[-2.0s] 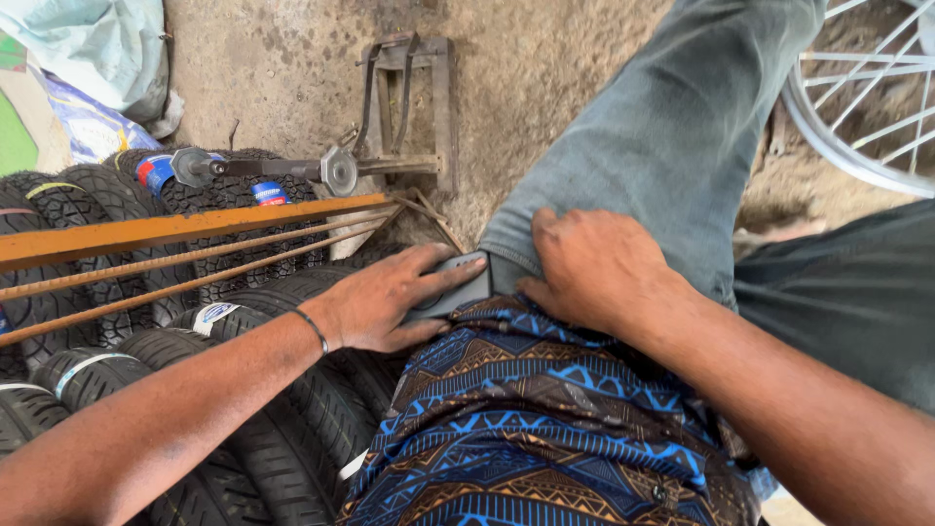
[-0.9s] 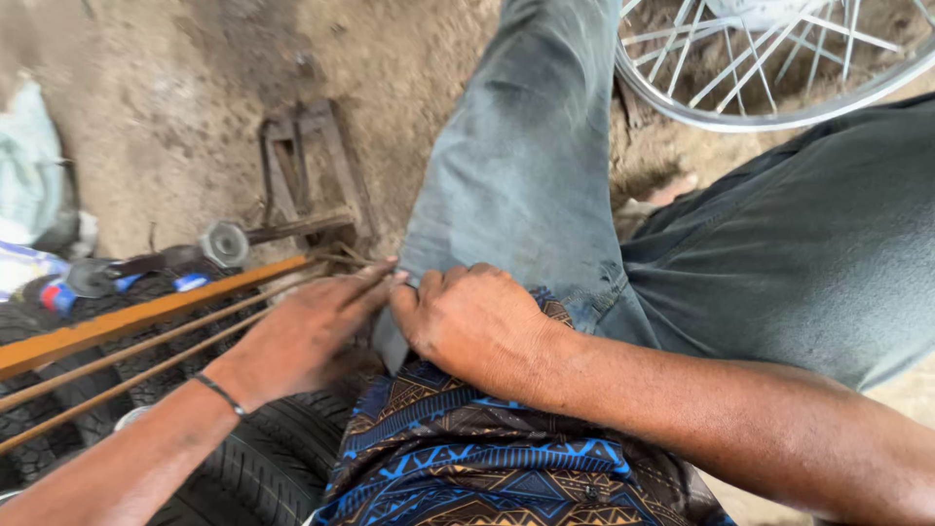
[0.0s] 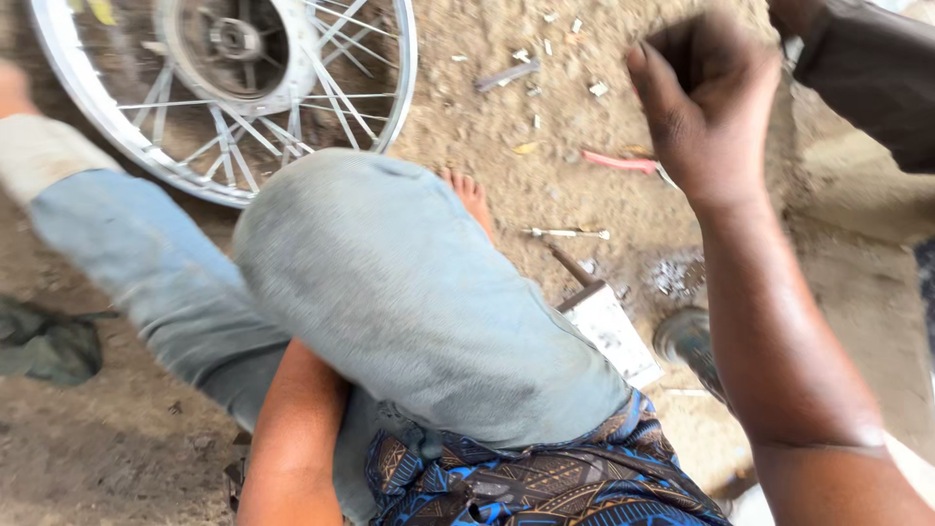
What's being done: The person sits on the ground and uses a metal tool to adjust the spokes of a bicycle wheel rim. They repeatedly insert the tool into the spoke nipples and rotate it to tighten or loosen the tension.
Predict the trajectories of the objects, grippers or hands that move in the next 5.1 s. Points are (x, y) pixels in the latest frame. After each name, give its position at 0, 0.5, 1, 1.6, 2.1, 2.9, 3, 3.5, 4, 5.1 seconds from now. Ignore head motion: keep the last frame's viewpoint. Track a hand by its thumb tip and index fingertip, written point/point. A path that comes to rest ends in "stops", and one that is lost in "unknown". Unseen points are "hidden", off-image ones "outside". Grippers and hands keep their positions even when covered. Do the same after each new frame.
silver spoked wheel rim: (226, 58) (226, 58) (266, 17) outside outside outside outside outside outside outside
flat metal spoke wrench: (507, 75) (507, 75) (492, 100) (613, 106) outside (528, 170) (518, 123) hidden hidden outside
left hand: (411, 173)/(401, 164) (372, 173)/(366, 168) (276, 171)/(279, 166) (220, 35)/(201, 55) (358, 82)/outside (312, 136)/(234, 69) (316, 109)/(272, 51) (330, 81)/(353, 110) (318, 52)/(350, 36) (309, 27)/(332, 27)
right hand: (629, 56)/(636, 78) (508, 123)/(509, 102) (509, 114)/(504, 93) (597, 122)/(604, 118) (695, 5)/(730, 5) (528, 185)/(558, 186) (519, 151)/(559, 156) (346, 187)/(372, 175) (365, 181)/(375, 180) (391, 4)/(395, 48)

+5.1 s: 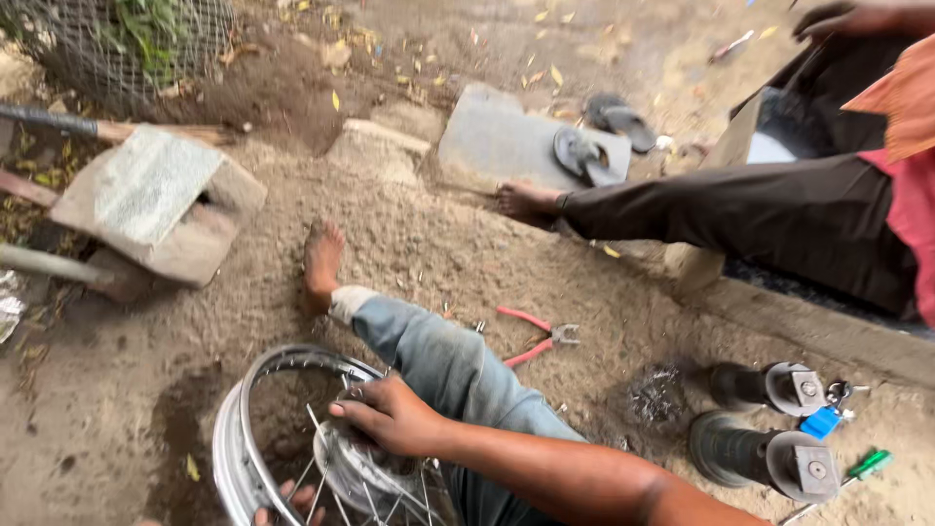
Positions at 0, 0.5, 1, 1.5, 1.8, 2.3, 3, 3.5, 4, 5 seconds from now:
silver spoked wheel rim: (329, 446) (346, 455) (351, 458) (344, 480) (345, 481) (349, 476) (343, 480) (339, 493) (338, 499) (344, 488)
flat metal spoke wrench: (351, 394) (330, 451) (329, 465) (313, 465) (294, 432) (349, 511) (315, 432) (343, 457) (321, 444) (317, 438)
left hand: (276, 454)/(289, 436) (274, 479)/(285, 464) (283, 502)/(291, 486) (280, 507)/(287, 491) (279, 505)/(289, 491) (283, 500)/(296, 493) (283, 503)/(298, 490) (276, 511)/(288, 498) (279, 510)/(298, 507) (291, 498)/(310, 490)
right hand: (336, 421)/(350, 435) (330, 423)/(328, 439) (346, 455)/(345, 463) (315, 449)/(321, 447) (284, 433)/(300, 432) (342, 496)/(353, 491) (307, 425)/(320, 419) (330, 467)/(344, 471) (313, 452)/(327, 448) (320, 412)/(327, 422)

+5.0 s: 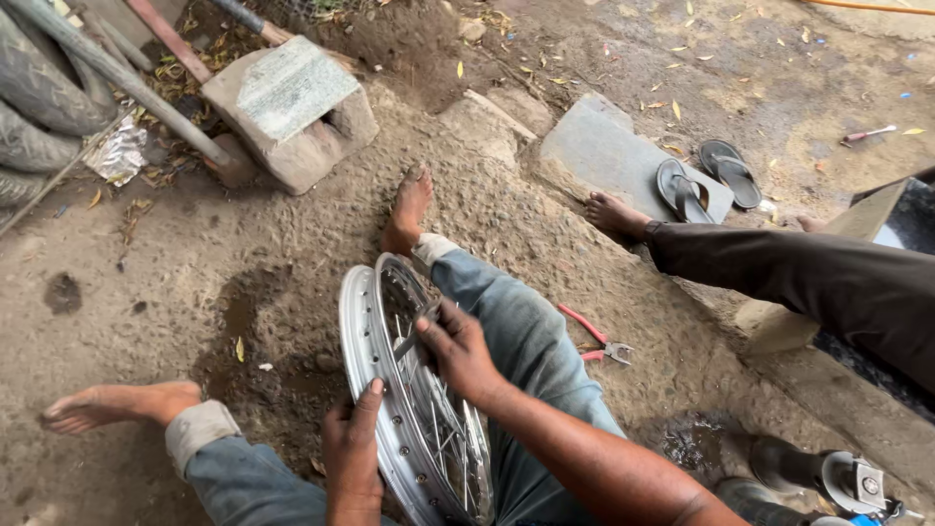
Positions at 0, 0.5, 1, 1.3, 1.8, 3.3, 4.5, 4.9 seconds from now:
flat metal spoke wrench: (412, 339) (430, 375) (426, 364) (401, 326) (421, 406) (428, 407) (428, 327) (434, 393)
left hand: (372, 384)/(382, 387) (368, 384)/(376, 378) (377, 384)/(386, 393) (376, 386)/(385, 394) (364, 388)/(378, 385) (372, 382)/(382, 377) (387, 382)/(397, 386) (388, 373)/(399, 382)
right hand: (422, 318)/(423, 330) (435, 381)/(439, 387) (447, 345)/(440, 364) (397, 320)/(402, 336) (422, 398)/(430, 407) (431, 399)/(437, 403) (420, 341)/(431, 322) (438, 401)/(447, 396)

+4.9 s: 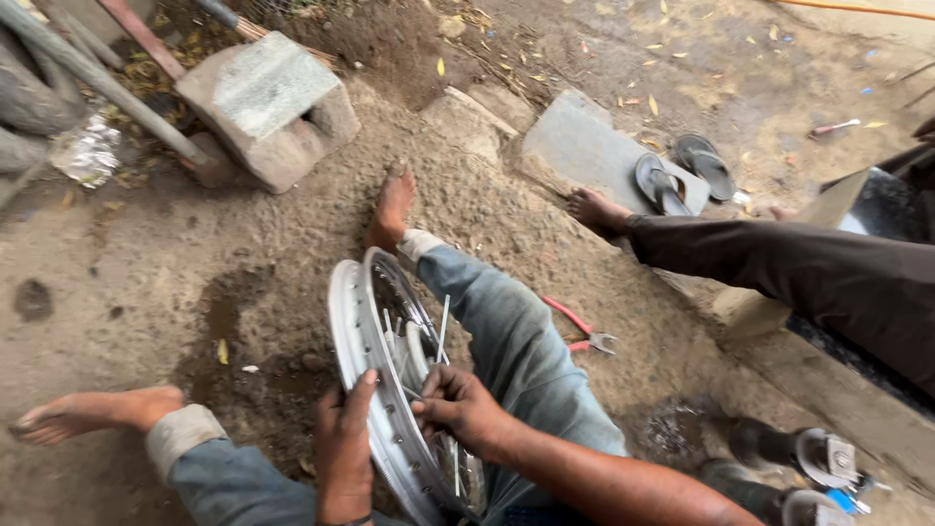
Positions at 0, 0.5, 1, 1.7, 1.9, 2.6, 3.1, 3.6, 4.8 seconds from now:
silver spoked wheel rim: (405, 389) (401, 386) (403, 386) (399, 391) (393, 390) (408, 388) (423, 397) (429, 392) (427, 386)
flat metal spoke wrench: (413, 396) (411, 401) (394, 318) (395, 326) (387, 331) (390, 275) (345, 276) (354, 264) hidden
left hand: (366, 378)/(377, 386) (361, 376)/(372, 385) (363, 378)/(374, 388) (348, 381)/(359, 381) (346, 382)/(359, 381) (376, 359)/(386, 352) (393, 370)/(396, 344) (400, 365)/(400, 341) (378, 354)/(393, 367)
right hand: (418, 403)/(427, 399) (410, 412)/(410, 397) (387, 326)/(393, 329) (390, 335)/(396, 345) (380, 332)/(385, 343) (396, 290)/(404, 288) (350, 290)/(359, 274) (359, 282)/(374, 271) (450, 268)/(441, 247)

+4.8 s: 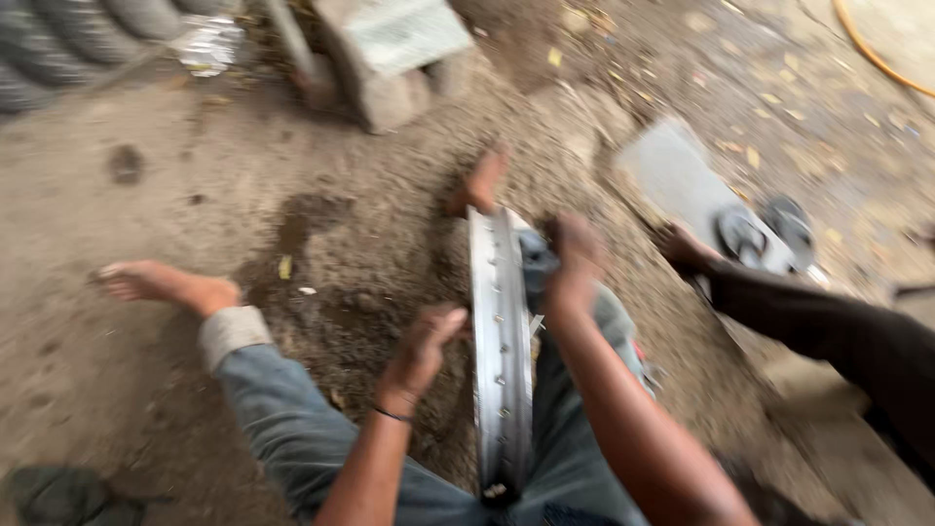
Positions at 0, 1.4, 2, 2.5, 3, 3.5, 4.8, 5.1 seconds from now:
flat metal spoke wrench: hidden (528, 318) (519, 355) (525, 333) (532, 312) hidden (517, 221) (533, 222)
left hand: (461, 312)/(468, 330) (489, 310)/(489, 318) (488, 308)/(486, 323) (495, 314)/(486, 308) (492, 313)/(493, 317) (490, 318)/(487, 311) (465, 320)/(466, 301) (465, 320)/(469, 306)
right hand: (546, 248)/(544, 225) (536, 316)/(534, 317) (510, 357)/(501, 363) (498, 265)/(486, 259) (531, 312)/(536, 313) (497, 271)/(485, 262) (498, 255)/(508, 252) (503, 252)/(513, 249)

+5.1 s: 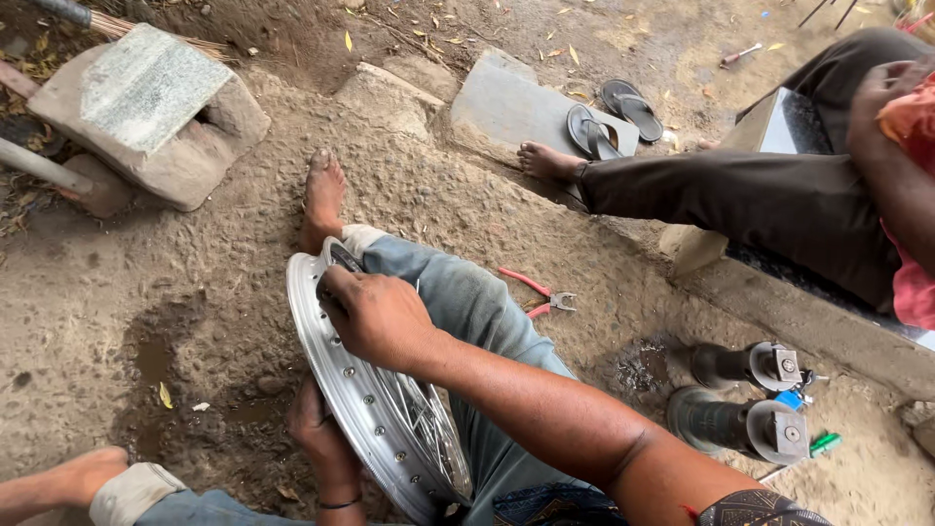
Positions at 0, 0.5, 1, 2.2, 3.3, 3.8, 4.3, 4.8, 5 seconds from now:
flat metal spoke wrench: (343, 259) (341, 260) (327, 263) stops
left hand: (331, 379)/(331, 361) (325, 373)/(335, 365) (313, 373)/(327, 352) (308, 374)/(327, 353) (296, 362)/(330, 348) (312, 371)/(328, 346) stops

